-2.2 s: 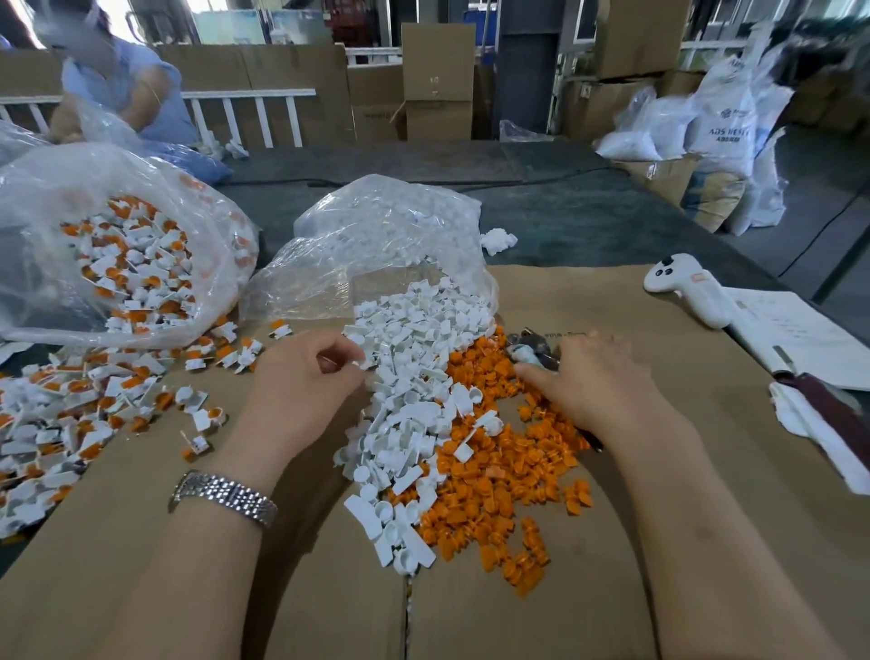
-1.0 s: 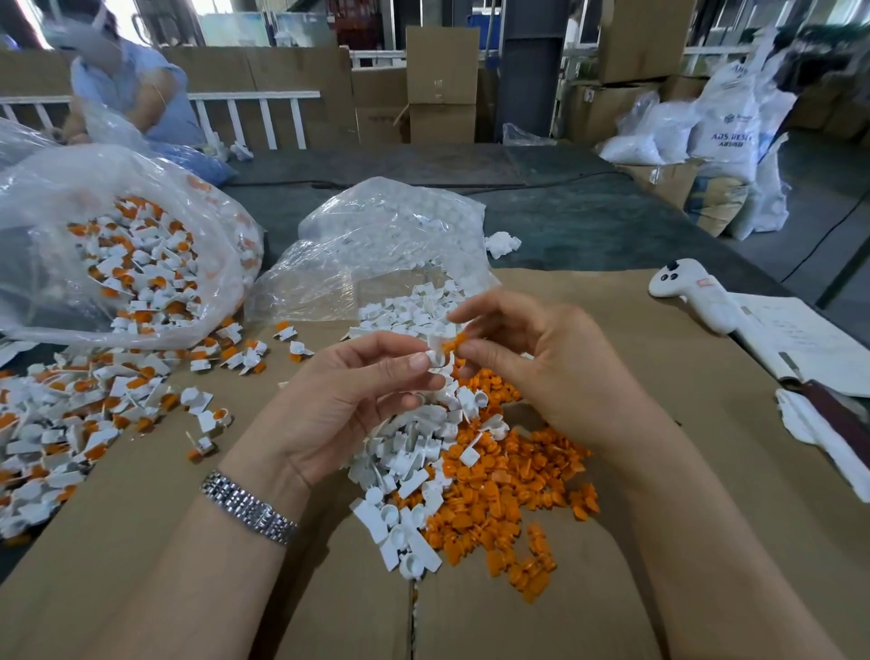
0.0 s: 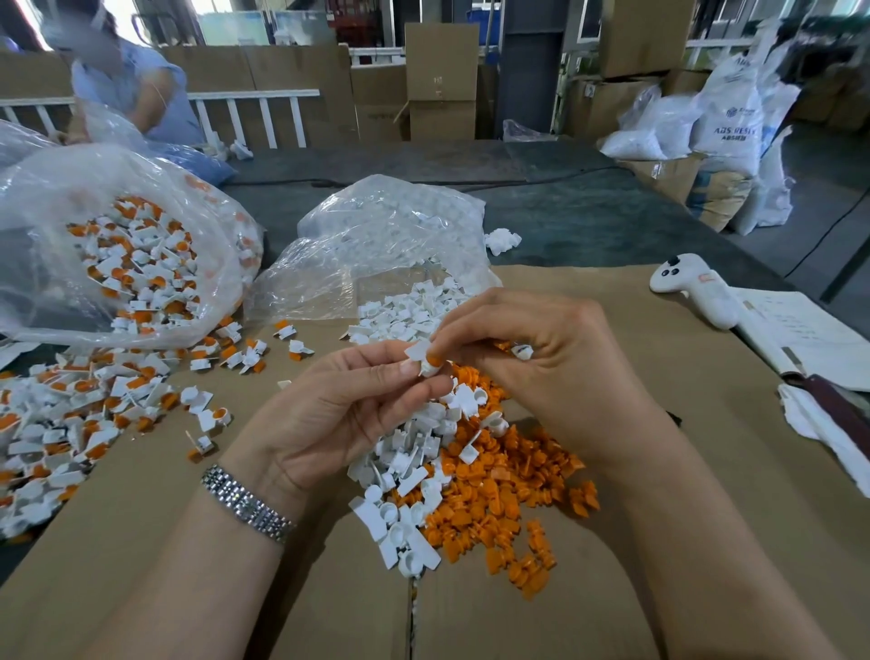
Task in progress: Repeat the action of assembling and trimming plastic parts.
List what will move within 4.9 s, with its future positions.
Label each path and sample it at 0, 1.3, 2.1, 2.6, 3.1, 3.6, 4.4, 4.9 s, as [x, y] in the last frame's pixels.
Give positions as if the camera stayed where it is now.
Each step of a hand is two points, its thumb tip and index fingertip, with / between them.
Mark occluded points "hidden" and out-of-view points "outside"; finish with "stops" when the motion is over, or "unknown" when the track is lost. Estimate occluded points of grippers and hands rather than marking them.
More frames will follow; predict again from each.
red-handled cutting pliers: [673, 419] [673, 419] [673, 419] [673, 419] [673, 419] [673, 419] [513, 329] [430, 376]
white plastic clip: [421, 357] [417, 334] [420, 339] [419, 346] [419, 349] [418, 347] [390, 327] [385, 322]
orange plastic cap: [435, 358] [434, 332] [438, 339] [435, 353] [434, 356] [427, 351] [398, 324] [393, 319]
left hand: [425, 375]/[438, 362] [416, 353]/[427, 333] [425, 339]/[423, 337] [425, 357]/[421, 357] [422, 362]/[421, 362] [419, 355]/[422, 351] [396, 325]/[395, 322] [390, 317]/[382, 323]
right hand: [455, 352]/[437, 349] [432, 347]/[425, 315] [434, 351]/[435, 324] [429, 367]/[430, 342] [429, 367]/[428, 344] [446, 350]/[451, 302] [494, 334]/[488, 358] [419, 378]/[428, 424]

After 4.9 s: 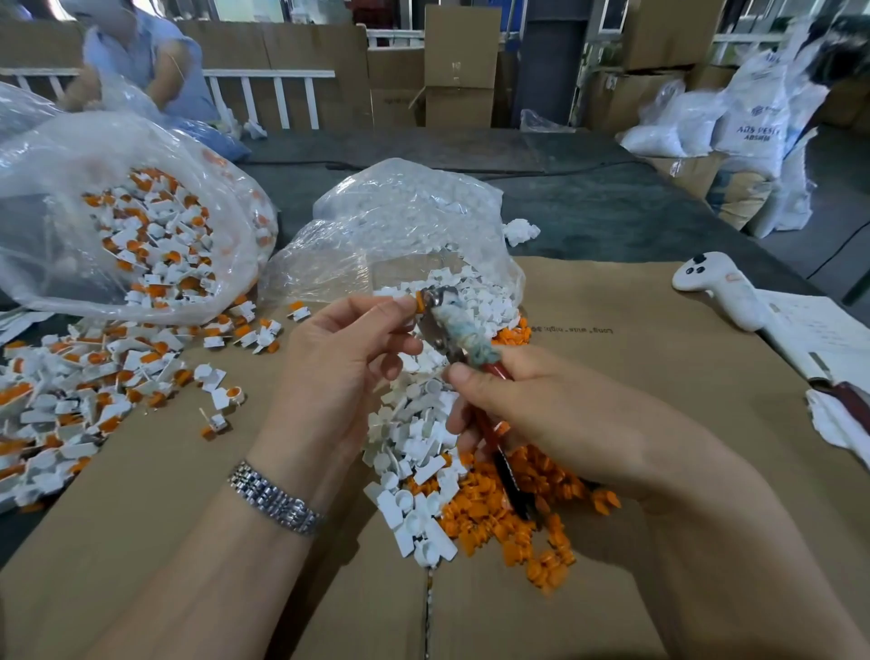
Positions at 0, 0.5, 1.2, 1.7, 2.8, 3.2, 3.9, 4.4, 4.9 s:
red-handled cutting pliers: [476, 361] [467, 359] [579, 329] [566, 352] [705, 411] stops
white plastic clip: [412, 305] [408, 302] [303, 315] hidden hidden hidden hidden hidden hidden
white plastic clip: hidden hidden hidden [394, 367] [442, 338] [451, 340] [439, 323] [449, 328] [442, 335]
orange plastic cap: hidden hidden hidden hidden [516, 332] [466, 328] [455, 318] [460, 334] [455, 332]
left hand: [418, 301]/[409, 306] [410, 301]/[405, 313] [300, 314]/[302, 305] [388, 362]/[398, 357] [441, 356]/[452, 328] [463, 344]/[459, 317] [439, 339]/[447, 309] [446, 339]/[456, 327] [442, 337]/[446, 332]
right hand: [446, 364]/[451, 412] [429, 353]/[452, 407] [543, 334]/[577, 353] [538, 356]/[581, 359] [522, 329]/[510, 325] [481, 326]/[477, 330] [463, 342]/[471, 314] [456, 350]/[451, 317] [457, 340]/[459, 319]

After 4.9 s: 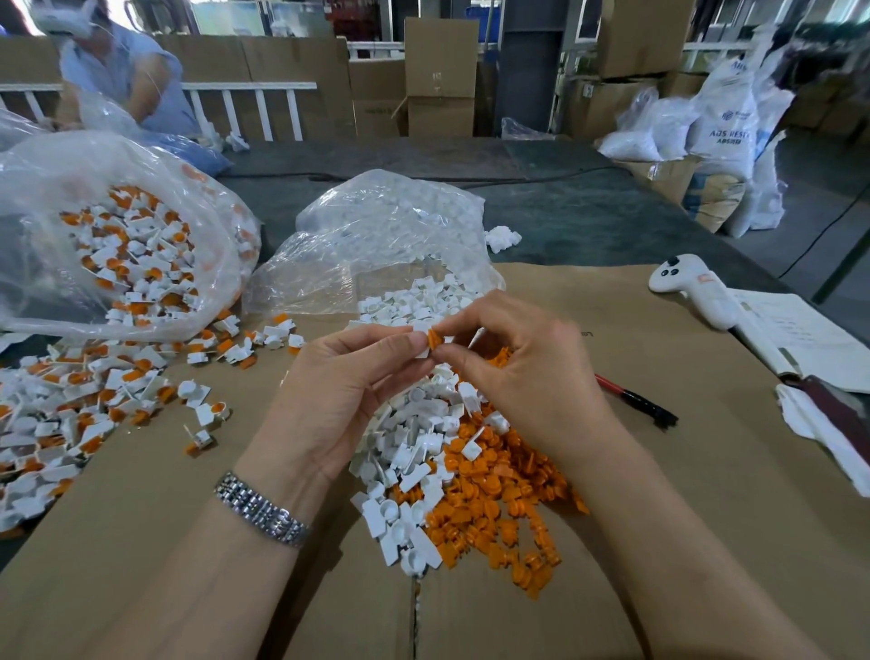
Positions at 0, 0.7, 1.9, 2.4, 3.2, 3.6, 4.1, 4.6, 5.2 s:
red-handled cutting pliers: [632, 399] [632, 399] [427, 359] [419, 365] [548, 335] [546, 352] [662, 403] stops
white plastic clip: [423, 344] [419, 344] [382, 316] [387, 318] [325, 317] hidden hidden hidden hidden
orange plastic cap: [435, 340] [431, 344] [389, 309] [394, 312] [337, 320] hidden hidden hidden hidden
white plastic clip: hidden hidden hidden hidden hidden [372, 369] [386, 374] [418, 358] [440, 365]
orange plastic cap: hidden hidden hidden hidden hidden hidden [505, 399] [465, 346] [458, 362]
left hand: [423, 346]/[427, 341] [423, 347]/[422, 345] [389, 313]/[378, 316] [394, 323]/[387, 326] [325, 312]/[325, 320] [363, 377]/[380, 362] [388, 365]/[380, 375] [423, 359]/[415, 357] [437, 369]/[436, 378]
right hand: [438, 348]/[439, 328] [432, 355]/[426, 323] [426, 378]/[423, 398] [412, 364]/[443, 409] [526, 348]/[556, 346] [522, 369]/[561, 362] [500, 401]/[504, 391] [467, 350]/[477, 334] [464, 355]/[459, 353]

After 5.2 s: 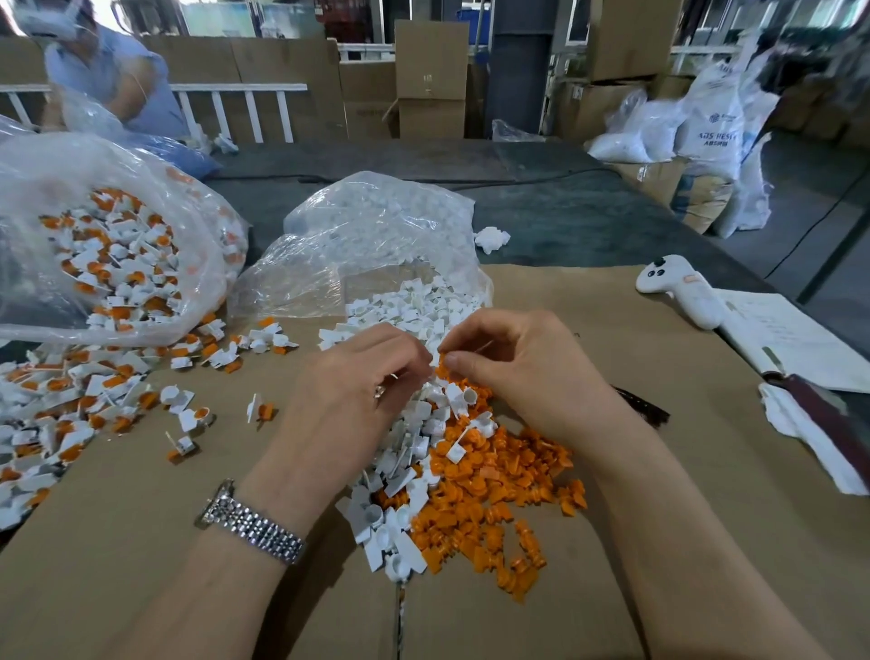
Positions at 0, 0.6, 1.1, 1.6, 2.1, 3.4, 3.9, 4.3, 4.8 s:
red-handled cutting pliers: [639, 404] [639, 404] [639, 404] [639, 404] [639, 404] [436, 362] [416, 368] [423, 355] [548, 347]
white plastic clip: [426, 367] [433, 369] [430, 340] [409, 334] [412, 335] [377, 320] [374, 323] [356, 322] hidden
orange plastic cap: [443, 365] [445, 360] [442, 336] [426, 331] [425, 339] [385, 315] [381, 320] [365, 312] hidden
left hand: [422, 371]/[422, 380] [429, 367]/[431, 378] [432, 349]/[429, 323] [404, 348]/[420, 321] [414, 349]/[414, 342] [380, 319]/[368, 314] [382, 329]/[370, 331] [346, 309]/[353, 315] [350, 359]/[356, 359]
right hand: [449, 358]/[444, 355] [450, 356]/[448, 354] [442, 328]/[440, 326] [431, 344]/[424, 320] [429, 349]/[425, 328] [435, 383]/[432, 412] [402, 375]/[437, 418] [436, 345]/[433, 392] [523, 359]/[565, 356]

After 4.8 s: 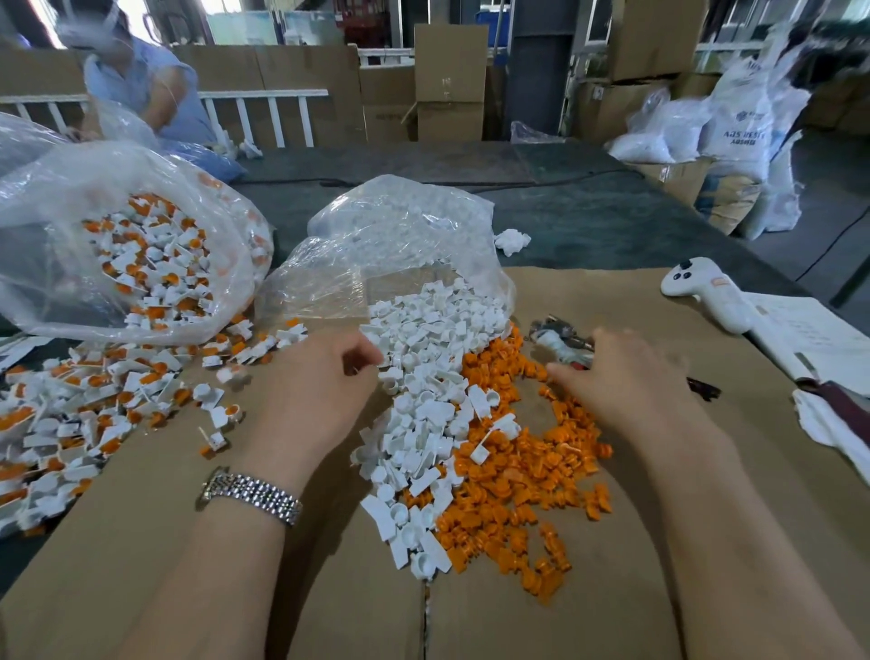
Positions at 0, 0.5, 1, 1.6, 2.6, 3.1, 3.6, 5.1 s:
red-handled cutting pliers: [574, 350] [568, 355] [669, 405] [669, 405] [669, 405] [669, 405] [669, 405] [573, 363]
white plastic clip: hidden [392, 370] [416, 349] [443, 360] [442, 340] [443, 342] [441, 342] [431, 345]
orange plastic cap: hidden hidden [512, 385] [452, 363] [458, 342] [461, 343] [455, 339] [440, 343]
left hand: [374, 359]/[380, 360] [394, 364]/[388, 367] [411, 365]/[417, 341] [466, 386]/[455, 341] [459, 365]/[445, 321] [452, 361]/[443, 322] [452, 355]/[443, 324] [443, 345]/[432, 356]
right hand: [545, 362]/[589, 359] [532, 362]/[572, 345] [506, 377]/[516, 372] [462, 358]/[452, 352] [461, 356]/[454, 336] [454, 366]/[459, 335] [461, 355]/[462, 332] [555, 385]/[597, 391]

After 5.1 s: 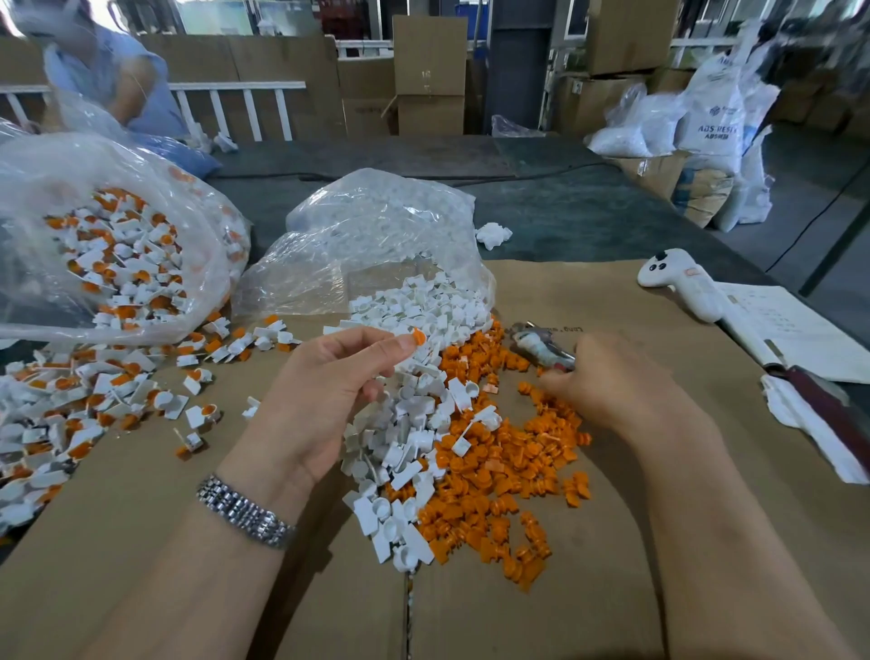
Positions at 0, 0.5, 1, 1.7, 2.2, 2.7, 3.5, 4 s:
red-handled cutting pliers: [552, 354] [480, 338] [453, 362] [466, 333] [551, 340] [543, 351] [652, 409] [652, 409]
white plastic clip: [411, 339] [386, 315] [386, 322] [331, 313] hidden hidden hidden hidden
orange plastic cap: [419, 336] [394, 311] [393, 318] [339, 309] hidden hidden hidden hidden
white plastic clip: hidden hidden hidden hidden [395, 382] [382, 349] [418, 353] [430, 367]
orange plastic cap: hidden hidden hidden hidden hidden hidden [446, 335] [441, 355]
left hand: [421, 338]/[412, 350] [395, 316]/[388, 323] [392, 319]/[386, 333] [327, 304]/[344, 332] [406, 390]/[394, 384] [376, 342]/[388, 337] [412, 366]/[427, 341] [424, 375]/[442, 357]
right hand: [535, 376]/[576, 381] [461, 361]/[459, 381] [430, 374]/[447, 409] [457, 320]/[449, 361] [525, 349]/[568, 352] [505, 365]/[525, 348] [458, 339]/[458, 324] [440, 360]/[443, 357]

